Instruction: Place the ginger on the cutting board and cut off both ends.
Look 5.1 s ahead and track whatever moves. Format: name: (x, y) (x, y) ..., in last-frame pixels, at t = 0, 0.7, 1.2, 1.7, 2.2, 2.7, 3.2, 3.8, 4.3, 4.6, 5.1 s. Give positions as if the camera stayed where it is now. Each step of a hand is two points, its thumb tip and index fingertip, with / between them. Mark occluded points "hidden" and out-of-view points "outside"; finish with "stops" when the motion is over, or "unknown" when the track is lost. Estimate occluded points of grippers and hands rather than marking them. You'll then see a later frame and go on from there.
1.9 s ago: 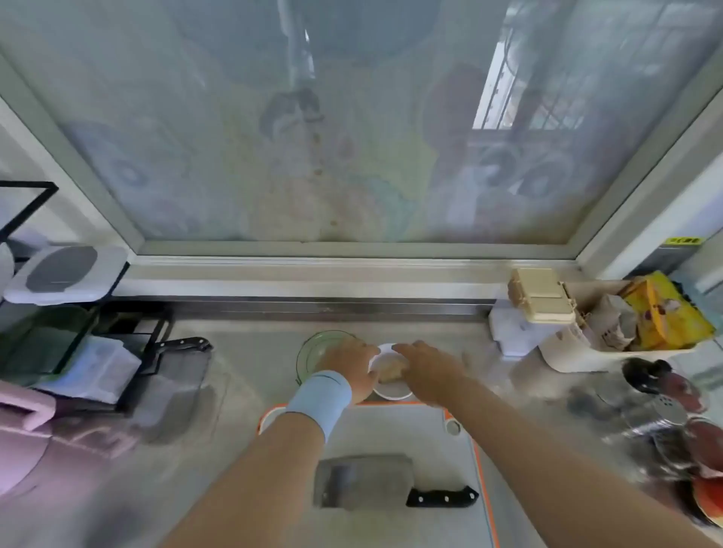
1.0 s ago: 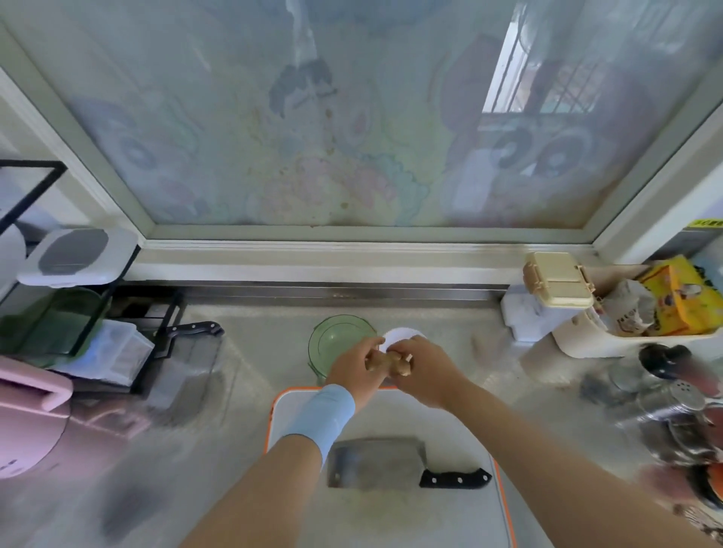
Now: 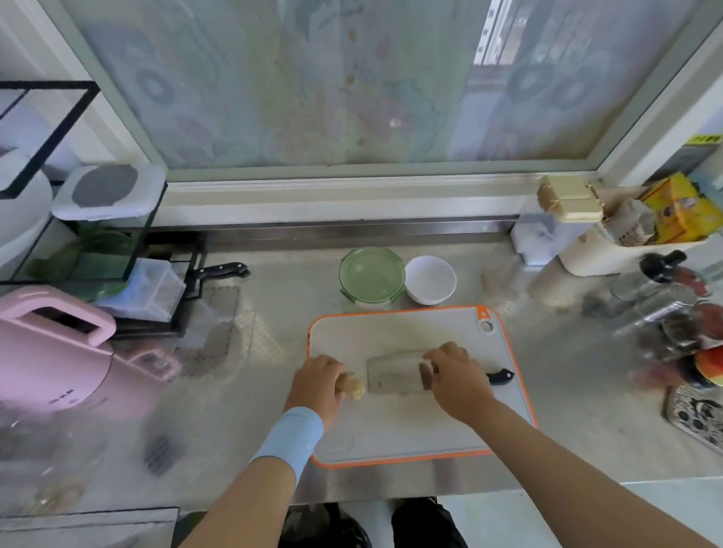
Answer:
ginger root: (349, 385) (346, 377) (376, 367) (386, 371) (384, 371) (385, 372) (385, 369) (385, 368) (385, 368) (385, 368) (373, 370)
cleaver with black handle: (412, 374) (411, 366) (392, 338) (372, 345) (372, 352) (372, 357) (369, 354) (363, 350) (357, 352) (357, 347) (377, 332)
left hand: (341, 389)/(346, 370) (341, 392)/(344, 376) (369, 383)/(375, 362) (379, 382)/(384, 371) (378, 387)/(386, 371) (376, 384)/(385, 367) (378, 382)/(385, 366) (377, 384)/(382, 365) (379, 385)/(383, 367) (378, 382)/(382, 370) (376, 362)/(369, 369)
right hand: (431, 367)/(425, 358) (467, 388)/(446, 353) (414, 351)/(405, 336) (406, 360)/(396, 361) (413, 360)/(397, 350) (416, 362)/(400, 354) (415, 354)/(399, 350) (409, 350)/(403, 354) (393, 353)/(396, 357) (396, 349)/(394, 353) (406, 352)/(402, 358)

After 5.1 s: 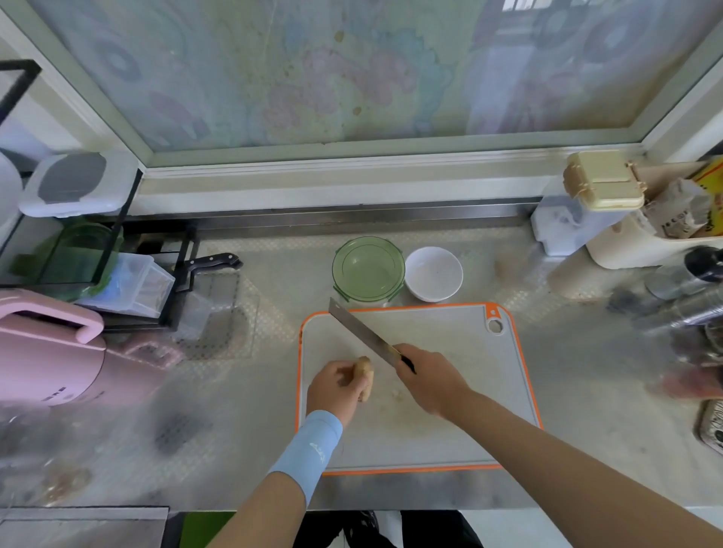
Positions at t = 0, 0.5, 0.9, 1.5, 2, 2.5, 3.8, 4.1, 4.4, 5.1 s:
ginger root: (363, 377) (363, 385) (368, 389) (371, 393) (369, 392) (369, 392) (371, 391) (372, 390) (374, 378) (390, 396)
cleaver with black handle: (368, 336) (359, 358) (351, 362) (349, 369) (352, 370) (355, 371) (354, 365) (355, 362) (376, 343) (427, 349)
left hand: (366, 368)/(358, 376) (354, 394)/(357, 384) (354, 407)/(371, 391) (357, 403)/(369, 389) (362, 397)/(369, 388) (362, 399)/(370, 386) (363, 396)/(368, 387) (364, 398)/(371, 388) (361, 396)/(372, 380) (391, 391)/(390, 379)
right hand: (398, 360)/(393, 366) (389, 383)/(379, 382) (381, 387)/(370, 375) (397, 398)/(381, 380) (401, 402)/(386, 385) (406, 404)/(391, 389) (396, 394)/(389, 392) (391, 386)/(391, 394) (405, 366)/(393, 357) (459, 379)/(445, 354)

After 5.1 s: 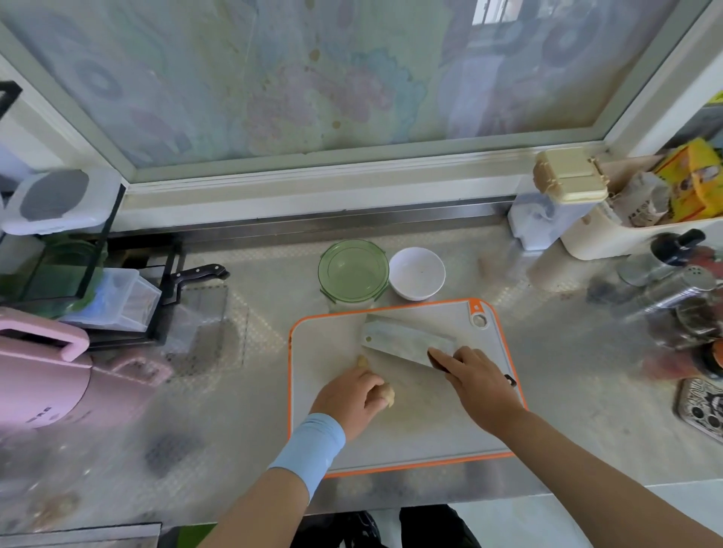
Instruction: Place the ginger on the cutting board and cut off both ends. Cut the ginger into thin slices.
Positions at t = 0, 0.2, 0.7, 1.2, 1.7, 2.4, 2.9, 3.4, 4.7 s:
ginger root: (382, 394) (376, 399) (376, 399) (376, 399) (376, 399) (376, 399) (385, 395) (386, 399) (398, 408)
cleaver with black handle: (415, 345) (430, 338) (422, 334) (422, 334) (422, 334) (422, 334) (422, 334) (424, 341) (369, 385)
small yellow ginger end piece: (365, 339) (365, 339) (365, 339) (366, 337) (319, 333) stops
ginger end offcut: (361, 362) (362, 361) (363, 360) (346, 348) (306, 335) (300, 339) stops
left hand: (382, 388)/(381, 377) (370, 365)/(371, 353) (366, 366)/(359, 348) (347, 350)/(346, 349) (303, 336)/(307, 326) (338, 376)/(345, 367) (385, 412)/(373, 400) (364, 403)/(398, 380) (388, 407)/(392, 402)
right hand: (448, 373)/(433, 349) (464, 374)/(448, 352) (440, 372)/(424, 350) (369, 335)/(366, 337) (324, 330)/(323, 337) (384, 351)/(367, 355) (404, 386)/(384, 375) (460, 382)/(444, 350) (423, 403)/(406, 394)

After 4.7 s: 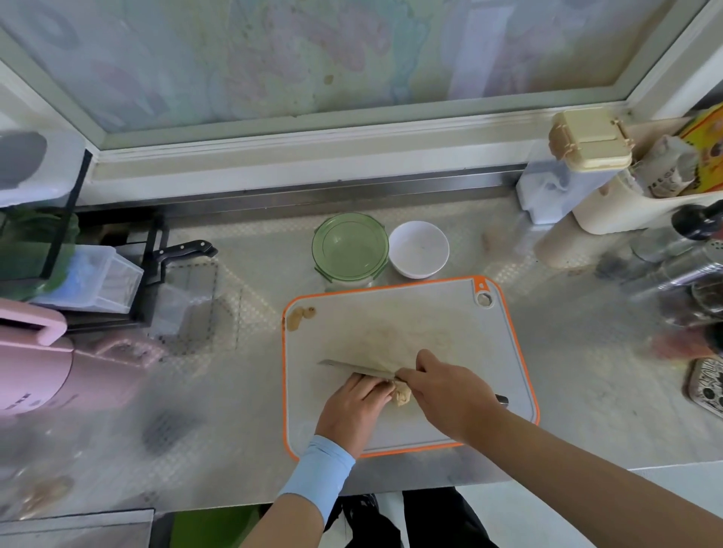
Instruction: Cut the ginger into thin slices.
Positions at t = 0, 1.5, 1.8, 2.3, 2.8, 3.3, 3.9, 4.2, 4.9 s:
ginger root: (398, 392) (389, 385) (389, 385) (389, 385) (389, 385) (383, 378) (370, 373) stops
cleaver with black handle: (367, 369) (382, 315) (393, 319) (385, 317) (384, 321) (393, 316) (400, 324) (387, 333) (360, 357)
small ginger trimming: hidden (380, 360) (381, 355) (311, 314) (303, 319) stops
left hand: (387, 391)/(391, 386) (340, 349)/(351, 345) (376, 357)/(391, 349) (310, 313)/(315, 320) (376, 381)/(386, 358) (369, 367)/(360, 358) (380, 387)/(355, 371) (371, 375)/(362, 373) (370, 378)/(372, 372)
right hand: (424, 387)/(405, 378) (421, 338)/(410, 325) (425, 346)/(414, 321) (419, 348)/(408, 337) (422, 357)/(407, 343) (426, 347)/(413, 327) (437, 346)/(419, 333) (423, 351)/(409, 337) (409, 377)/(395, 367)

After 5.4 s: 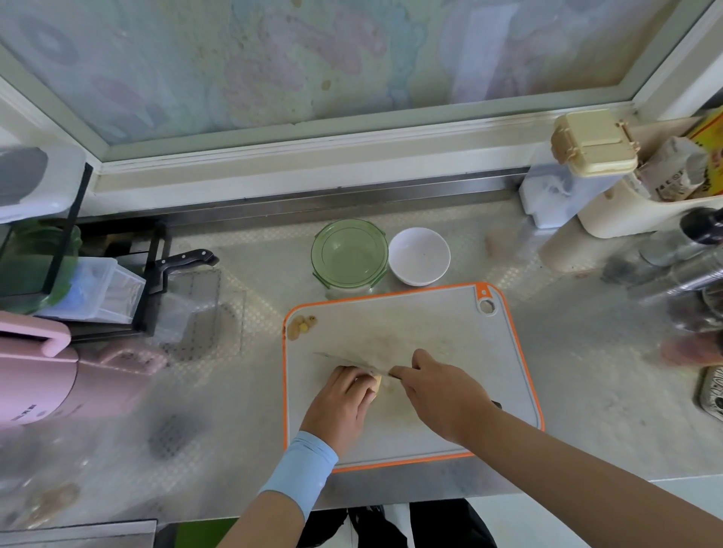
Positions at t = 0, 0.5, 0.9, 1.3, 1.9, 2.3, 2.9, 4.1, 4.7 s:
cleaver with black handle: (359, 365) (358, 364) (356, 360) (349, 358) (366, 328) (376, 319) (362, 317) (367, 357) (351, 371)
small ginger trimming: hidden hidden hidden hidden (372, 356) (374, 355) (304, 322) (306, 334) (306, 334)
left hand: (368, 387)/(372, 385) (368, 387)/(371, 385) (369, 388)/(371, 385) (368, 387)/(371, 383) (357, 374)/(364, 367) (373, 353)/(383, 345) (306, 320)/(309, 320) (373, 404)/(362, 384) (371, 394)/(375, 391)
right hand: (416, 381)/(394, 370) (414, 381)/(393, 370) (404, 373)/(384, 363) (391, 365)/(379, 363) (403, 343)/(391, 334) (415, 342)/(405, 327) (399, 340)/(389, 327) (404, 373)/(391, 366) (400, 394)/(386, 377)

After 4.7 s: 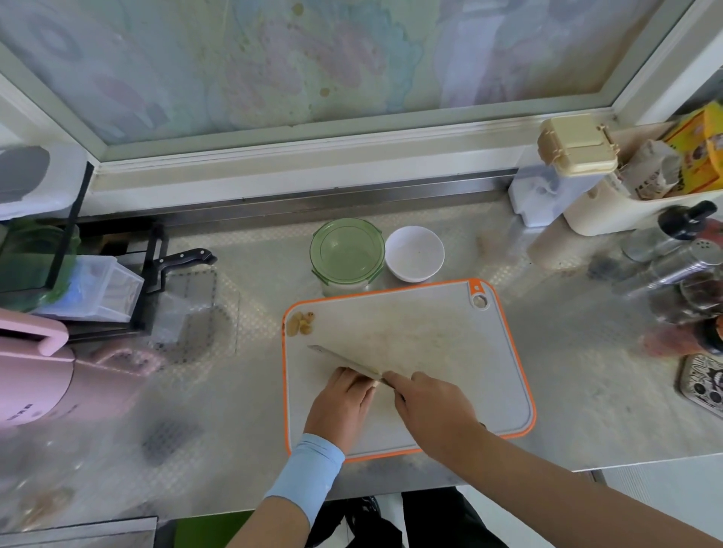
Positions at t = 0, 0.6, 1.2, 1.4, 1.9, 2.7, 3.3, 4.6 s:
cleaver with black handle: (351, 364) (353, 362) (357, 360) (353, 358) (352, 353) (381, 315) (363, 320) (370, 348)
small ginger trimming: hidden hidden hidden hidden (376, 363) (368, 349) (294, 326) hidden
left hand: (371, 386)/(374, 383) (372, 387)/(375, 380) (370, 388)/(373, 383) (370, 388)/(372, 382) (372, 388)/(373, 383) (370, 344)/(374, 351) (287, 322)/(293, 327) (379, 380)/(377, 377)
right hand: (399, 384)/(385, 369) (406, 385)/(387, 375) (405, 378)/(389, 372) (399, 375)/(387, 373) (394, 372)/(393, 380) (415, 339)/(415, 349) (397, 340)/(390, 341) (409, 371)/(396, 365)

